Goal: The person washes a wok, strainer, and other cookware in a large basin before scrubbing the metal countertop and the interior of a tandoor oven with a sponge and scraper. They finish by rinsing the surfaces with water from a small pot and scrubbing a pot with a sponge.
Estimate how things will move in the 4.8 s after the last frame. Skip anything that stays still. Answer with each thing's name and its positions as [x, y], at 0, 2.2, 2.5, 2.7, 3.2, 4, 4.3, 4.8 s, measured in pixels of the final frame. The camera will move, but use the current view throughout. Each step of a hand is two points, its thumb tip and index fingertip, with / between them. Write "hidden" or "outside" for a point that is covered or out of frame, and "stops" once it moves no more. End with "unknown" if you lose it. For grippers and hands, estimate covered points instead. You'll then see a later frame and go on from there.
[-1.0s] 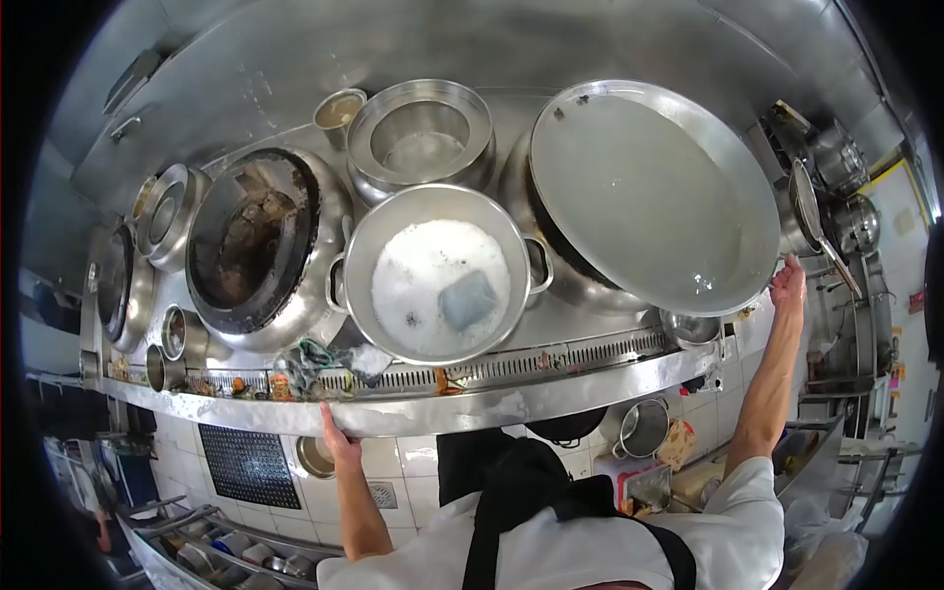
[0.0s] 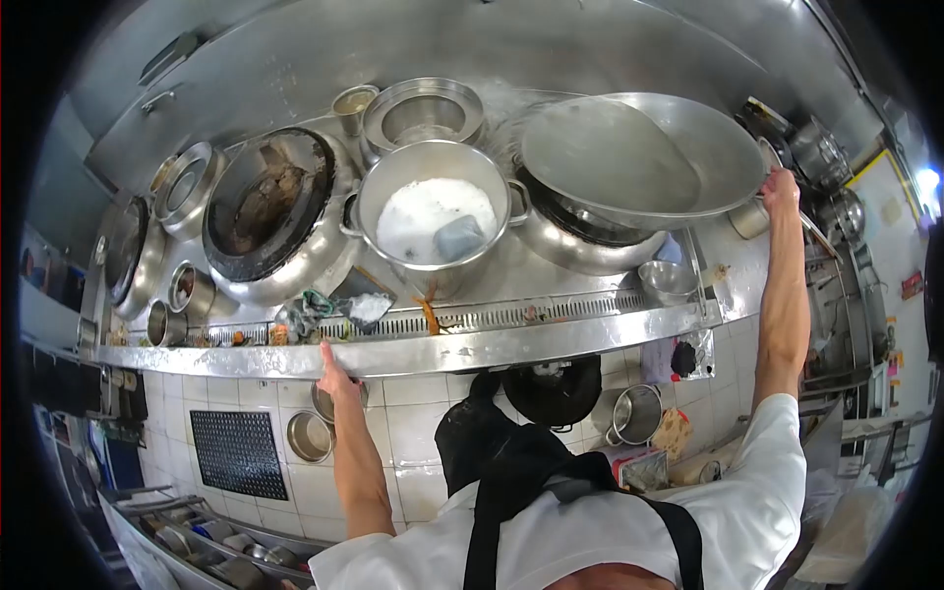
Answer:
large silver wok: [645, 159] hidden [611, 122] [612, 130] [607, 150] [586, 141] stops

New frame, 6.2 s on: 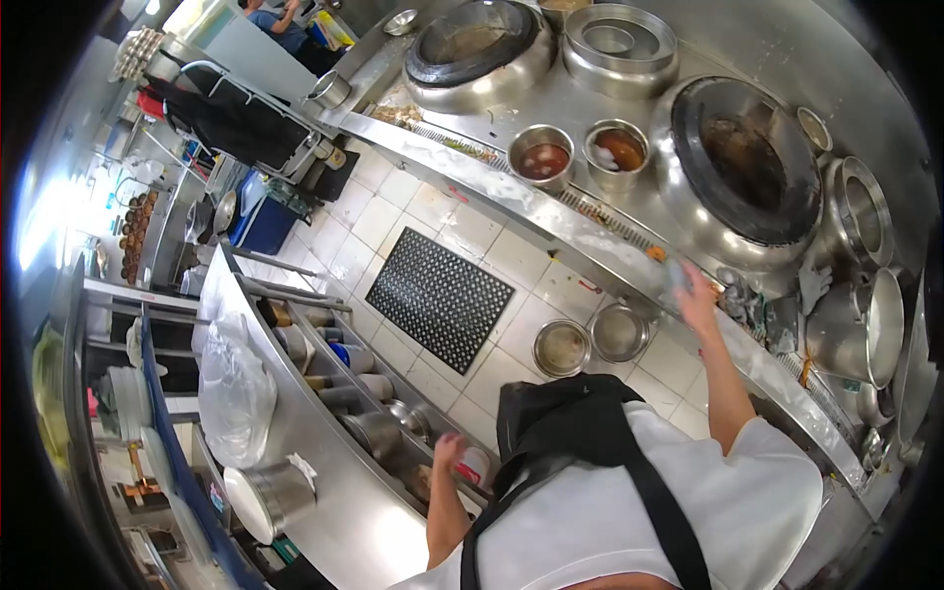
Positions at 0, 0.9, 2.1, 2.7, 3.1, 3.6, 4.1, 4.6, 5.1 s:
two-handled steel stockpot: [860, 329] [860, 329] [860, 329] [871, 326] [866, 322] [858, 316] [806, 365] [714, 360] [666, 325]
blue sponge: [677, 277] [536, 202] [704, 262] [718, 262] [897, 321] [579, 301] stops
left hand: [463, 432]/[462, 429] [322, 222]/[324, 221] [620, 296]/[619, 287] [710, 270]/[701, 235] [886, 327]/[883, 298] [857, 305]/[851, 300] [819, 380]/[815, 358] [685, 364]/[683, 344] [616, 307]/[620, 292]
right hand: [678, 289]/[685, 261] [531, 203]/[549, 198] [869, 401]/[875, 396] [894, 365]/[901, 371] [901, 360]/[903, 349] [909, 356]/[906, 338] [867, 401]/[865, 375] [812, 395]/[810, 374] [776, 358]/[770, 336]

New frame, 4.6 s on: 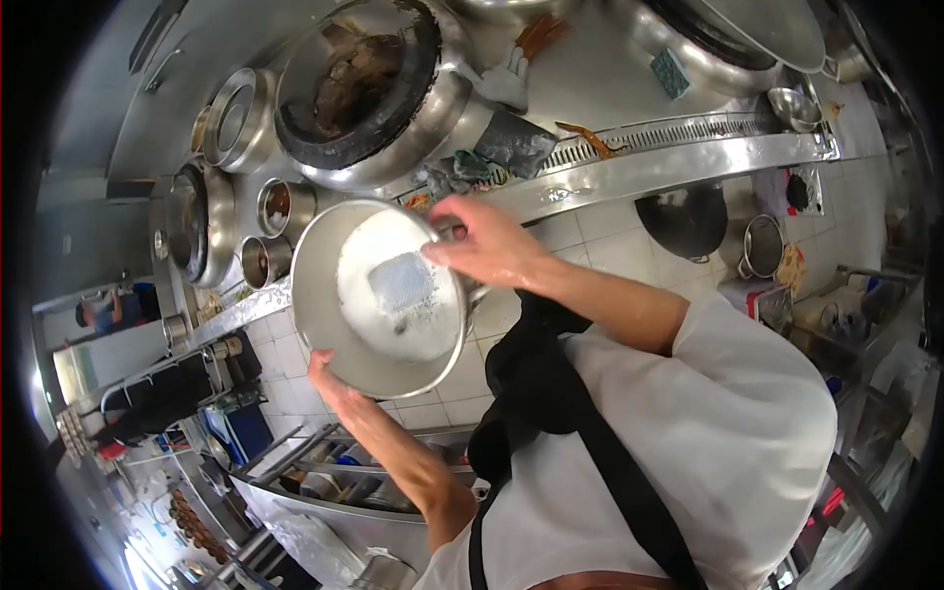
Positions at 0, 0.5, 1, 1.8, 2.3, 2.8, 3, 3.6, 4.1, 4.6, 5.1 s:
two-handled steel stockpot: [381, 299] [331, 315] [273, 343] [216, 344] [186, 288] [211, 233] [199, 241] stops
left hand: [326, 350]/[331, 329] [279, 357]/[287, 338] [241, 379]/[242, 368] [195, 368]/[196, 361] [161, 289]/[164, 287] [183, 218]/[185, 208] [166, 251]/[162, 235] [201, 321]/[194, 317] [216, 221]/[221, 212] [246, 242]/[250, 235] [252, 242]/[257, 233]
right hand: [431, 252]/[438, 221] [345, 285]/[358, 256] [270, 330]/[276, 315] [202, 339]/[211, 325] [184, 306]/[192, 282] [182, 275]/[171, 260] [200, 223]/[204, 212] [235, 234]/[240, 230] [217, 255]/[219, 251] [195, 279]/[194, 277] [196, 279]/[196, 278]

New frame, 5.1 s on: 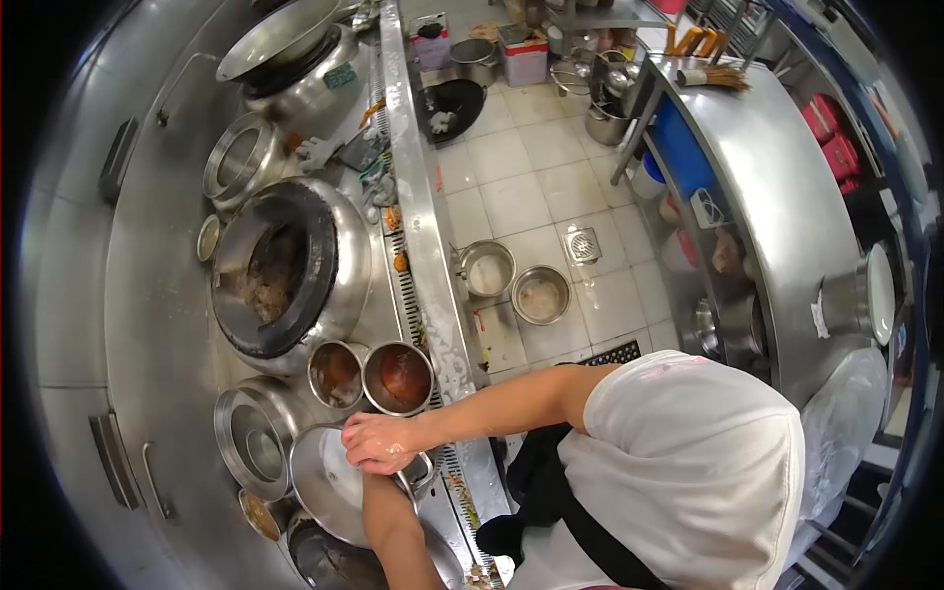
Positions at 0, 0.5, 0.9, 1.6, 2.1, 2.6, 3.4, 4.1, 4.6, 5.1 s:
pale green cloth: hidden [381, 483] [357, 487] hidden hidden [367, 478] [367, 478] hidden hidden hidden
metal scraper with yellow-black handle: hidden hidden hidden hidden hidden hidden [379, 501] [371, 506] outside outside
left hand: [390, 446]/[384, 441] [364, 466]/[355, 450] [345, 485]/[330, 470] [380, 467]/[378, 468] [385, 458]/[383, 457] [385, 443]/[382, 440] [379, 491]/[384, 490] [365, 559]/[357, 545] outside outside
right hand: [369, 468]/[367, 465] [364, 469]/[359, 462] [361, 464]/[341, 462] [371, 465]/[355, 457] [370, 463]/[357, 456] [369, 464]/[356, 456] [361, 478]/[343, 471] [370, 511]/[371, 504] [418, 588]/[408, 589] outside

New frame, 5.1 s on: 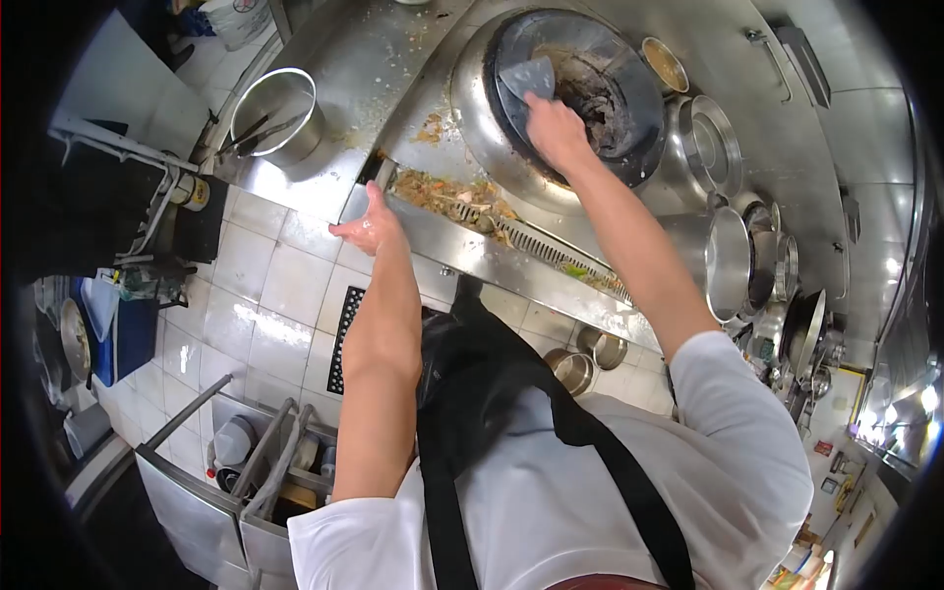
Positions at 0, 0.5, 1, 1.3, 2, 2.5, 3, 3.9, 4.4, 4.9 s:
metal scraper with yellow-black handle: [533, 84] [677, 202] [645, 198] [632, 181] [579, 134] [644, 209] [650, 167] [662, 188] [667, 200] [614, 175]
right hand: [543, 119]/[533, 101] [662, 229]/[659, 218] [643, 242]/[643, 212] [646, 214]/[642, 196] [594, 176]/[587, 167] [638, 229]/[638, 228] [650, 179]/[655, 172] [661, 191]/[655, 186] [665, 209]/[659, 206] [607, 205]/[610, 197]

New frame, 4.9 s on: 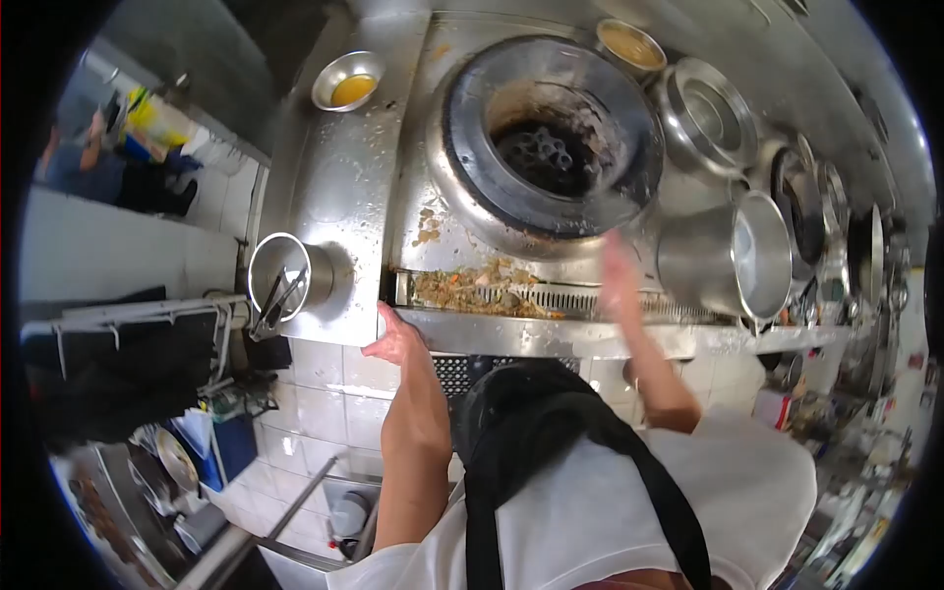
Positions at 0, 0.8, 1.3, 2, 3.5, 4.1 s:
metal scraper with yellow-black handle: [611, 218] [555, 185] [502, 57] [481, 64] [608, 64] [549, 42]
right hand: [611, 257]/[614, 242] [539, 175]/[545, 178] [523, 70]/[532, 57] [509, 75]/[507, 61] [606, 68]/[604, 81] [531, 59]/[532, 72]

